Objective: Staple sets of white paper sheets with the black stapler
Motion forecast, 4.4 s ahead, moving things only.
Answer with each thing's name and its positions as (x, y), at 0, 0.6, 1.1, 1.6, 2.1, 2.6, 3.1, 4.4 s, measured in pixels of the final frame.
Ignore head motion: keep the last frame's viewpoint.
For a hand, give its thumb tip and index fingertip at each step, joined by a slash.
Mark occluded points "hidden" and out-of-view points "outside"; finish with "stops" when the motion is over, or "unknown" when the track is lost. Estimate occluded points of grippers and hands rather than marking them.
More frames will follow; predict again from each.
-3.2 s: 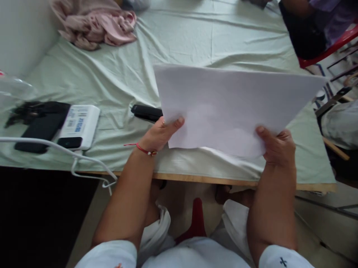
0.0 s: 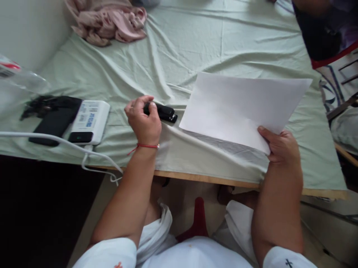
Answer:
stack of white paper sheets: (239, 110) (226, 112) (231, 110) (231, 109) (239, 107) (262, 97) (266, 96) (246, 112)
left hand: (151, 104)/(154, 99) (163, 106)/(164, 104) (167, 110)/(168, 108) (171, 115)/(171, 112) (164, 105)/(157, 99) (217, 170)/(220, 149) (216, 170)/(214, 159) (207, 122)/(195, 130)
right hand: (255, 128)/(261, 126) (241, 126)/(248, 125) (243, 125)/(250, 124) (244, 125)/(250, 123) (251, 124)/(258, 124) (269, 122)/(275, 121) (273, 123)/(279, 121) (276, 122)/(279, 122)

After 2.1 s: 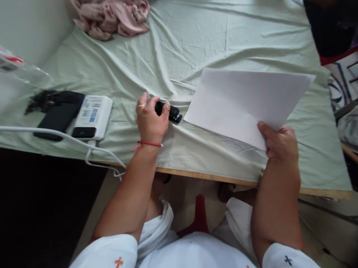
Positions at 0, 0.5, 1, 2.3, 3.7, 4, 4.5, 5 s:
stack of white paper sheets: (243, 104) (268, 94) (272, 93) (251, 109) (254, 101) (252, 105) (253, 73) (257, 116)
left hand: (167, 101)/(160, 95) (220, 168)/(223, 147) (219, 168)/(217, 157) (211, 118)/(198, 127) (208, 127)/(196, 129) (195, 110)/(193, 124) (194, 114)/(188, 102) (200, 127)/(198, 115)
right hand: (256, 122)/(263, 122) (274, 120)/(281, 119) (279, 121)/(285, 119) (282, 120)/(285, 121) (286, 119)/(291, 118) (284, 121)/(289, 119) (283, 129)/(294, 127) (269, 133)/(282, 126)

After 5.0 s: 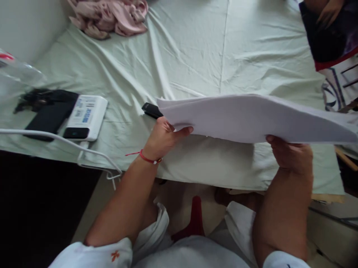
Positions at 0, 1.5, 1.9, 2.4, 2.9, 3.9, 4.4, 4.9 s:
stack of white paper sheets: (252, 119) (254, 117) (242, 113) (240, 118) (250, 112) (226, 113) (226, 111) (224, 114)
black stapler: (152, 111) (152, 111) (152, 111) (152, 111) (152, 111) (161, 115) (161, 115) (163, 117)
left hand: (196, 130)/(193, 118) (202, 129)/(199, 130) (201, 125)/(202, 120) (200, 120)/(193, 135) (194, 130)/(191, 137) (164, 116)/(166, 106) (168, 117)/(168, 108) (170, 120)/(171, 111)

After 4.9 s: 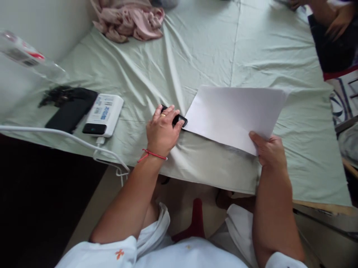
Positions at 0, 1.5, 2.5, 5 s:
stack of white paper sheets: (233, 118) (262, 103) (271, 97) (253, 125)
black stapler: (175, 118) (168, 113) stops
left hand: (180, 121)/(182, 112) (212, 122)/(192, 134) (213, 121)/(196, 131) (208, 145)/(204, 133)
right hand: (248, 131)/(253, 133) (285, 130)/(289, 131) (293, 129)/(298, 128) (282, 146)/(289, 134)

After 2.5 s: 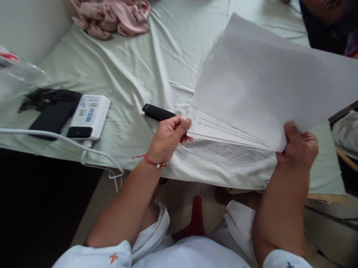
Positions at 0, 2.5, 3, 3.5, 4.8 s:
stack of white paper sheets: (260, 89) (244, 120) (245, 124) (246, 128) (234, 121)
left hand: (201, 117)/(187, 130) (199, 143)/(194, 130) unknown
right hand: (285, 122)/(290, 121) (274, 140)/(282, 127) unknown

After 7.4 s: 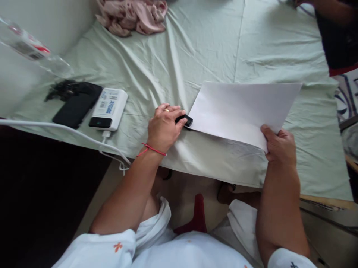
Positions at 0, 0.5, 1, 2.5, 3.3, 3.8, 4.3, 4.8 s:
stack of white paper sheets: (239, 113) (243, 124) (241, 123) (256, 115) (252, 118) (256, 112) (259, 109) (262, 108)
left hand: (184, 119)/(187, 114) (187, 122)/(188, 116) (189, 164)/(191, 147) (218, 123)/(214, 119) (226, 130)/(211, 134) (226, 134)/(211, 143) (225, 134)/(211, 134) (224, 133)/(211, 131)
right hand: (258, 124)/(262, 126) (267, 134)/(268, 135) (263, 139)/(262, 139) (280, 121)/(284, 119) (278, 118)/(279, 118) (281, 115)/(283, 115) (283, 114)/(284, 114) (287, 114)/(284, 114)

